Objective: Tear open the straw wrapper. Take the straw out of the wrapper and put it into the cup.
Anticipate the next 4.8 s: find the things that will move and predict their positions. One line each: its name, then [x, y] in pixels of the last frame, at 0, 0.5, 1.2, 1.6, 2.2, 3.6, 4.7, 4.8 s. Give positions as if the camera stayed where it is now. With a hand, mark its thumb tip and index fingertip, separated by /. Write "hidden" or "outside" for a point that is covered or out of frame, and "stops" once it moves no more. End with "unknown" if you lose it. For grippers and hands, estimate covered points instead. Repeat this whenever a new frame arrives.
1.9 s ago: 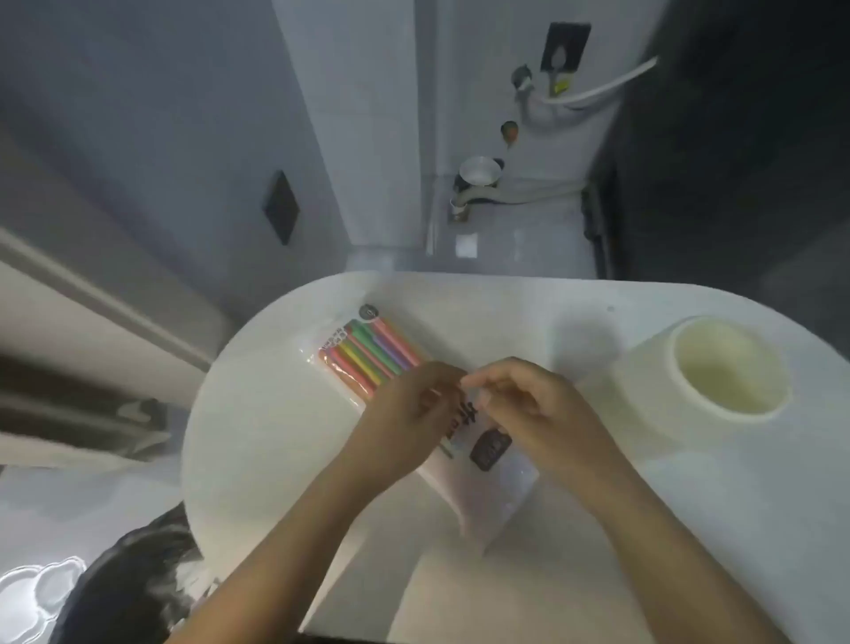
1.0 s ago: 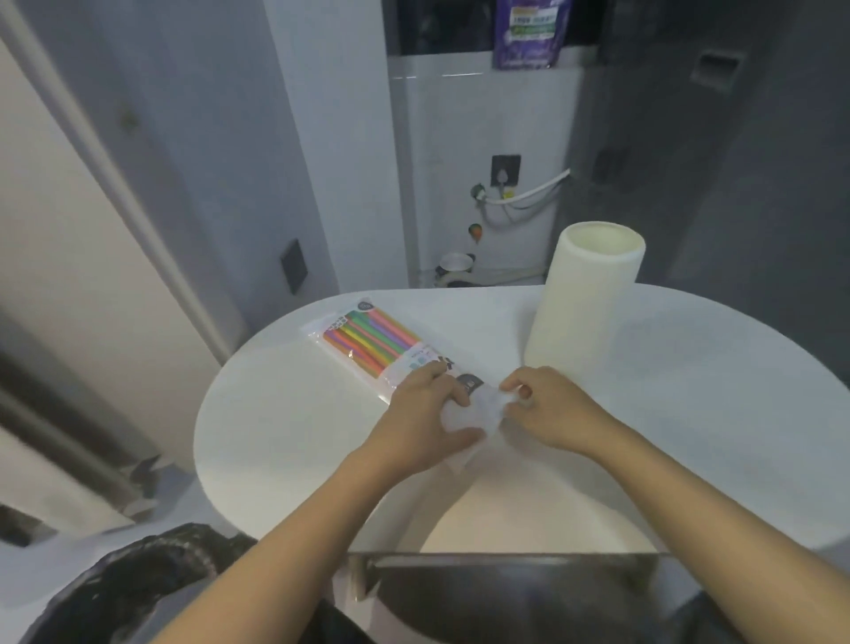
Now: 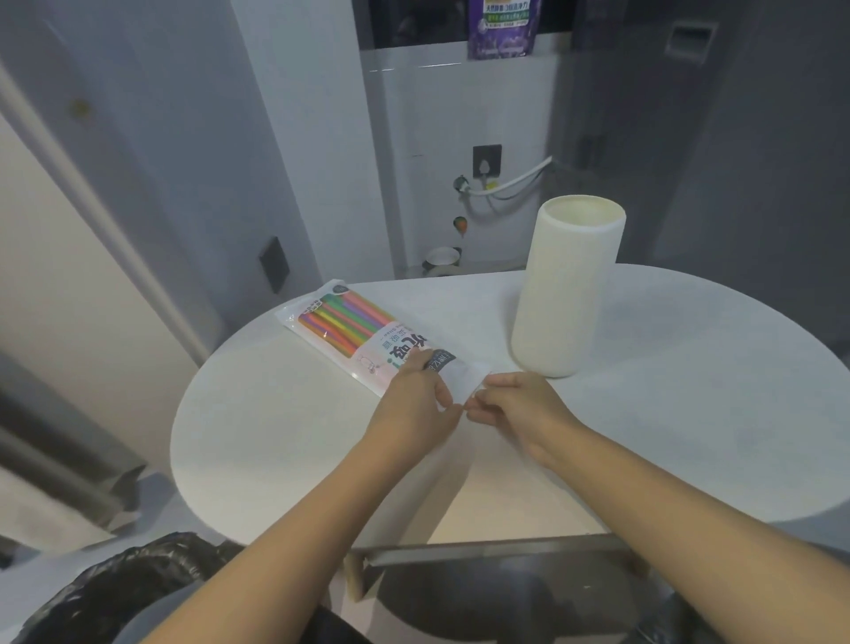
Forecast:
plastic straw package: [385, 347] [385, 343] [385, 329] [385, 327] [393, 322] [404, 337] [347, 249] [339, 260]
left hand: [451, 398]/[445, 399] [449, 395]/[449, 404] [438, 371]/[439, 369] [426, 364]/[440, 375] [421, 359]/[430, 370] [419, 345]/[414, 343] [426, 295]/[373, 277] [420, 292]/[367, 278]
right hand: [481, 399]/[469, 390] [464, 387]/[464, 389] [452, 365]/[449, 370] [444, 367]/[451, 376] [450, 371]/[459, 380] [458, 334]/[441, 363] [459, 344]/[435, 361] [460, 345]/[436, 362]

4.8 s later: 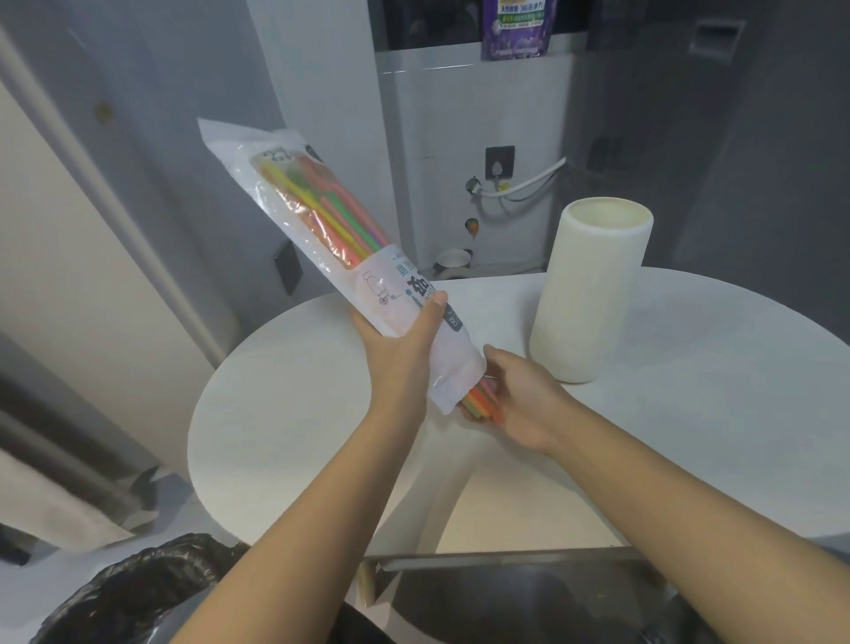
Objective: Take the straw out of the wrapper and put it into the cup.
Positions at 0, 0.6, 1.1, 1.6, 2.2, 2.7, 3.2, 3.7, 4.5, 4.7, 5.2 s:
plastic straw package: [359, 263] [338, 334] [335, 340] [331, 339] [337, 335] [339, 345] [319, 358] [328, 350] [333, 351] [337, 351] [344, 346]
bunch of colorful straws: hidden [404, 345] [428, 341] [460, 329] [536, 307] [598, 255] [626, 226] [633, 246] [613, 291] [661, 201] outside
left hand: [440, 296]/[386, 281] [395, 304]/[384, 321] [395, 314]/[381, 325] [392, 313]/[376, 321] [393, 307]/[388, 308] [383, 313]/[395, 311] [380, 335]/[383, 333] [392, 342]/[382, 345] [398, 345]/[389, 345] [403, 345]/[392, 348] [410, 341]/[401, 342]
right hand: [478, 349]/[454, 366] [487, 329]/[485, 331] [484, 316]/[478, 323] [501, 314]/[504, 321] [538, 273]/[511, 279] [640, 161]/[624, 219] [691, 75]/[665, 154] [638, 127]/[636, 199] [585, 218]/[598, 254] [622, 111]/[632, 149] outside

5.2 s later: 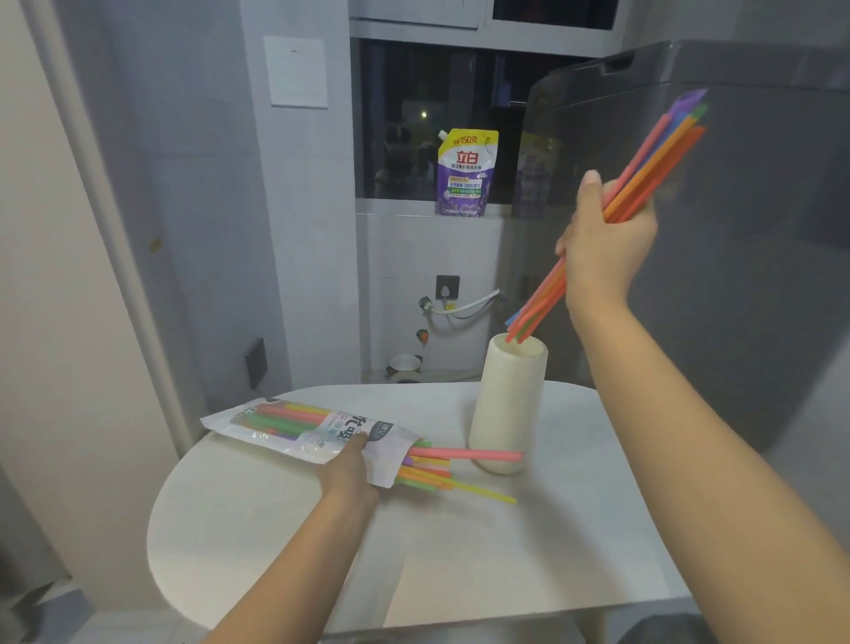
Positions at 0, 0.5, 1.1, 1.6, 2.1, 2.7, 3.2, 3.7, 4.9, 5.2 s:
plastic straw package: [315, 436] [319, 431] [320, 430] [319, 433] [307, 427] [301, 415] [295, 417] [274, 430] [280, 441] [280, 441]
bunch of colorful straws: [606, 219] [578, 256] [523, 356] [512, 368] stops
bunch of colorful straws: hidden hidden hidden hidden hidden [356, 430] [349, 427] [371, 422] [550, 353] [549, 358]
left hand: [373, 433]/[363, 434] [376, 430]/[367, 429] [378, 428]/[370, 427] [375, 427]/[370, 428] [361, 419]/[359, 418] [362, 406]/[347, 405] [360, 407]/[344, 406] [338, 409]/[323, 413] [347, 427]/[330, 432] [345, 427]/[328, 433]
right hand: [592, 171]/[594, 198] [562, 214]/[566, 230] [502, 314]/[512, 330] [500, 321]/[530, 286] [435, 426]/[441, 410] [426, 421]/[433, 413] [416, 417]/[419, 422] [441, 396]/[455, 406] [571, 288]/[552, 322] [550, 293]/[539, 324]

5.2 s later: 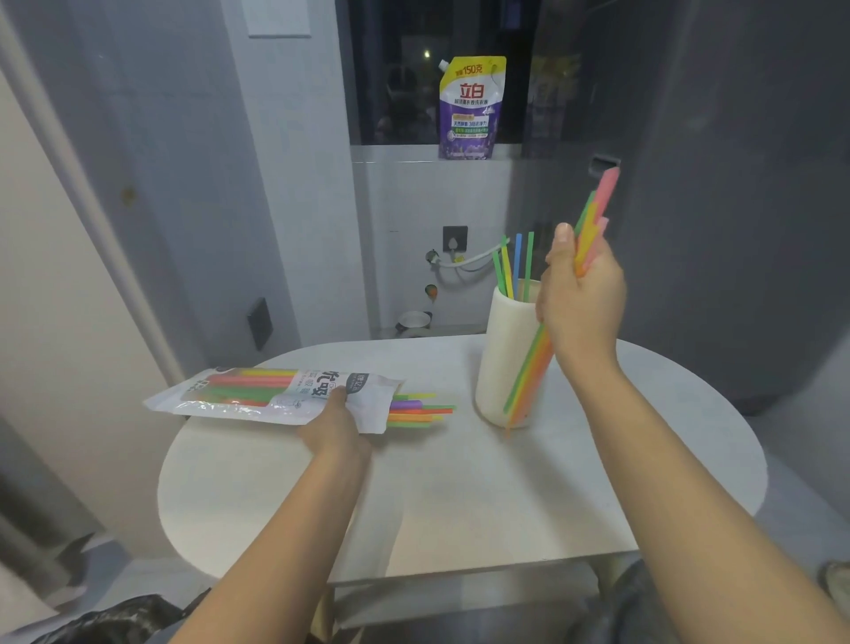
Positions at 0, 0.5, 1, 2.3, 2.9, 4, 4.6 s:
plastic straw package: [282, 398] [287, 397] [297, 394] [301, 389] [298, 380] [297, 390] [293, 394]
bunch of colorful straws: [562, 300] [515, 364] [637, 196] [527, 311] stops
bunch of colorful straws: hidden hidden hidden hidden [360, 393] [392, 381] [436, 360]
left hand: [347, 382]/[332, 389] [353, 380]/[336, 385] [360, 379]/[350, 381] [361, 374]/[346, 374] [360, 366]/[349, 366] [355, 367]/[341, 371] [347, 366]/[337, 368]
right hand: [563, 222]/[550, 260] [493, 329]/[498, 354] [610, 153]/[601, 200] [533, 213]/[517, 208] [425, 376]/[429, 373] [425, 352]/[422, 345] [476, 305]/[463, 298]

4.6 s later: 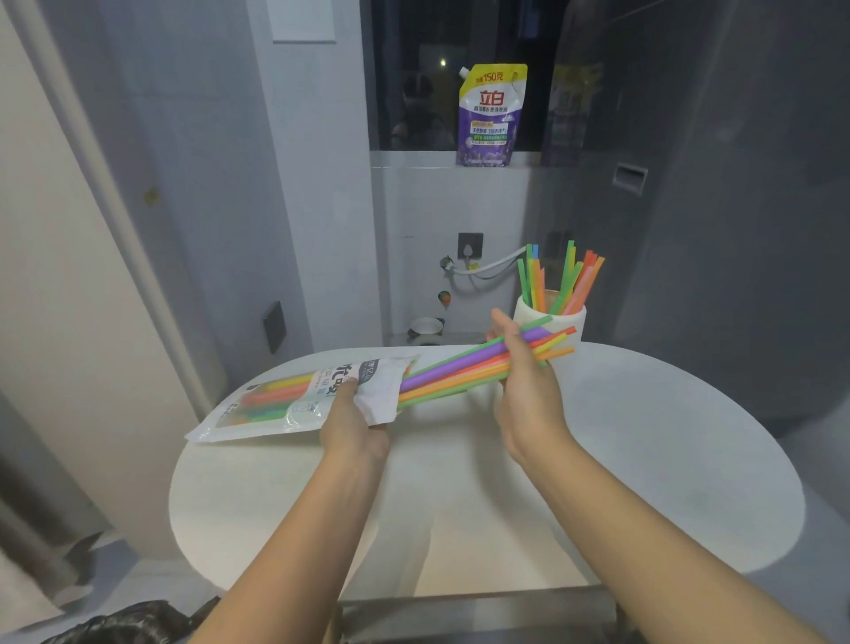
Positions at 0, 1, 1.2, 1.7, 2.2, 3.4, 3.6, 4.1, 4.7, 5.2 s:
bunch of colorful straws: [458, 372] [571, 325] [579, 322] [537, 385] [544, 384] [615, 169] [586, 203] [574, 260] [552, 307] [547, 319]
left hand: [363, 375]/[353, 375] [370, 397]/[356, 396] [368, 400]/[352, 401] [368, 395]/[354, 397] [366, 392]/[352, 393] [364, 388]/[354, 387] [365, 387]/[355, 385] stops
right hand: [501, 317]/[487, 309] [615, 220]/[600, 256] [597, 209]/[590, 241] [511, 337]/[519, 351] [521, 358]/[527, 353] [595, 128]/[593, 173] [563, 174]/[565, 210] [578, 182]/[592, 171] [565, 205]/[558, 176] [545, 239]/[538, 227]

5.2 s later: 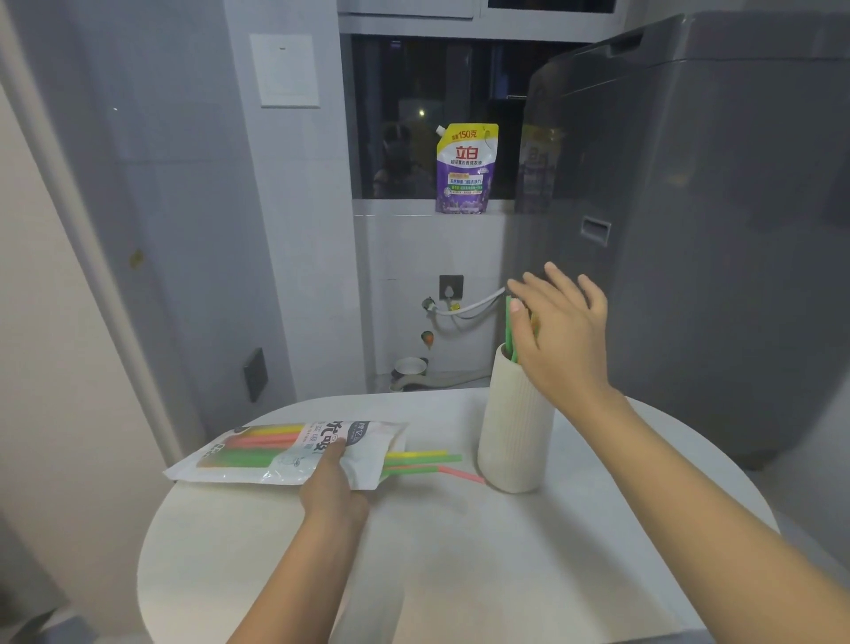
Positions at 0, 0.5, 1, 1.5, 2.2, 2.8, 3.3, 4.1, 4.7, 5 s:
plastic straw package: [294, 453] [293, 445] [266, 448] [287, 447] [290, 451] [293, 454] [294, 452] [294, 450] [300, 440] [295, 418]
small bunch of mostly green straws: hidden [371, 458] [377, 455] [411, 458] [515, 420] [576, 310] [584, 230] [524, 372] stops
left hand: [353, 437]/[343, 433] [356, 429]/[345, 427] [338, 430]/[322, 428] [354, 431]/[336, 429] [356, 436]/[338, 434] [358, 438]/[340, 436] [359, 437]/[344, 433] [359, 433]/[348, 429] [361, 427]/[352, 422] [360, 415]/[346, 409]
right hand: [519, 297]/[512, 284] [428, 450]/[427, 454] [454, 437]/[464, 465] [432, 421]/[424, 425] [495, 369]/[497, 422] [555, 261]/[549, 324] [570, 177]/[557, 230] [527, 272]/[531, 253] [476, 386]/[466, 369] [459, 438]/[449, 461]

